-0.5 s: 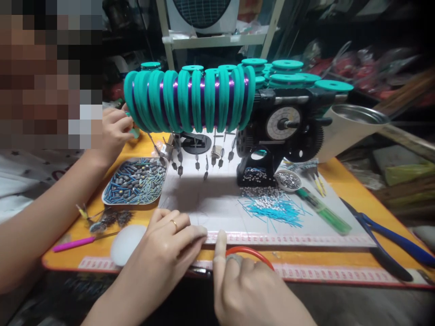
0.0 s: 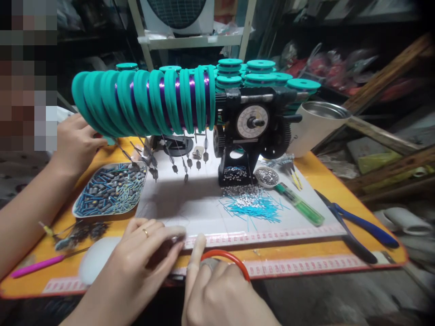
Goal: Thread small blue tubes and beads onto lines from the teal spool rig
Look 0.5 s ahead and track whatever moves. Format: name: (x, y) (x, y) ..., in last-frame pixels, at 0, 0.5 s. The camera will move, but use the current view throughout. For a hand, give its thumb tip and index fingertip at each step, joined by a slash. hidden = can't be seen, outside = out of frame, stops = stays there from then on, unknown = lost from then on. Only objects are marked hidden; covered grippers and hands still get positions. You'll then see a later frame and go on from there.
right hand: (205, 274)/(198, 246) (216, 272)/(200, 239)

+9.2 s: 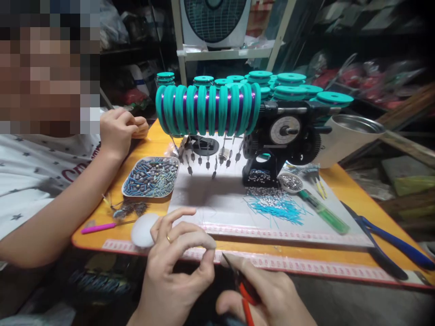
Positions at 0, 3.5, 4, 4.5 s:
red-handled scissors: (243, 290) hidden (247, 277) (244, 268)
left hand: (201, 241)/(212, 250) (212, 224)/(219, 230) stops

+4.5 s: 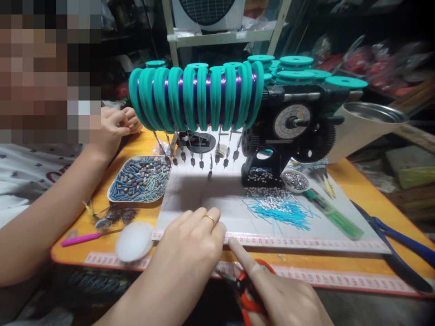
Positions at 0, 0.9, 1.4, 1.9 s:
red-handled scissors: (245, 286) (236, 261) (242, 258) (245, 260)
left hand: (212, 231)/(217, 241) (204, 232)/(212, 238) (207, 235)/(213, 239) (199, 236)/(207, 236)
right hand: (267, 295)/(232, 241) (233, 267)/(223, 237) (238, 270)/(224, 237) (245, 273)/(225, 237)

